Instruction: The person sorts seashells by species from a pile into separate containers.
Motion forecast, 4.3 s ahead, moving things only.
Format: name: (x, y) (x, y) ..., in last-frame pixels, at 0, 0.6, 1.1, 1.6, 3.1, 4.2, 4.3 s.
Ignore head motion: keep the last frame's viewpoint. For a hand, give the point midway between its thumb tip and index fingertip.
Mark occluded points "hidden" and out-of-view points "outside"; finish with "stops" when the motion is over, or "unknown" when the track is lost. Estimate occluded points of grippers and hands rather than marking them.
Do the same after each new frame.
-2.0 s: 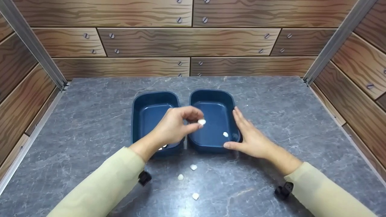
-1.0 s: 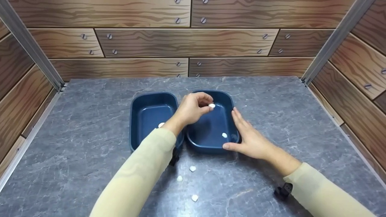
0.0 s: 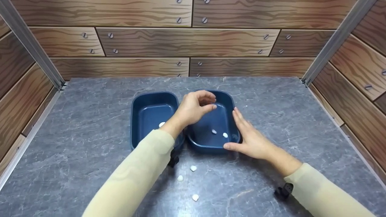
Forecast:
left hand: (221, 106) (219, 132) (198, 170) (187, 179) (188, 182) stops

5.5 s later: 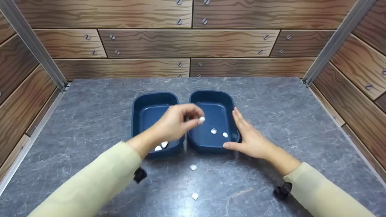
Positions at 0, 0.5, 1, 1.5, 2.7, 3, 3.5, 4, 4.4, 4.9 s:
small white seashell: (202, 119) (208, 103) (208, 104) (208, 121) stops
left hand: (209, 123) (215, 106) (214, 107) (213, 108) (219, 153) (210, 176) (202, 193) (202, 199) (202, 197) (204, 196)

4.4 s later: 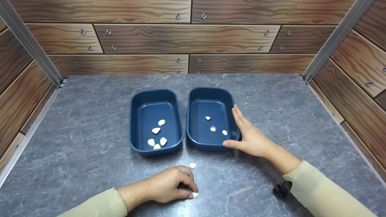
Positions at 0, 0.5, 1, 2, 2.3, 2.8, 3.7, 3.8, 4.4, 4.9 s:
small white seashell: (195, 195) (197, 193) (197, 192) (197, 177) (201, 158) (206, 116) (202, 98) (203, 98) (204, 111) (204, 111)
left hand: (202, 196) (203, 194) (203, 192) (204, 175) (208, 156) (211, 117) (207, 98) (208, 99) (207, 103) (206, 100)

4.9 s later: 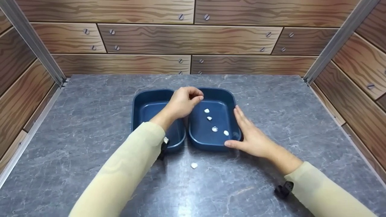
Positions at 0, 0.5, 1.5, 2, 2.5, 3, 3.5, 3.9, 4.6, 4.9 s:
left hand: (208, 100) (219, 111) (206, 165) (200, 167) (200, 168) stops

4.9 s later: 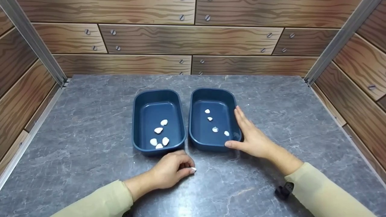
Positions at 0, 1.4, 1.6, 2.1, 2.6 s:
small white seashell: (194, 169) (199, 164) (200, 156) (201, 118) hidden
left hand: (200, 171) (207, 164) (207, 158) (208, 123) unknown

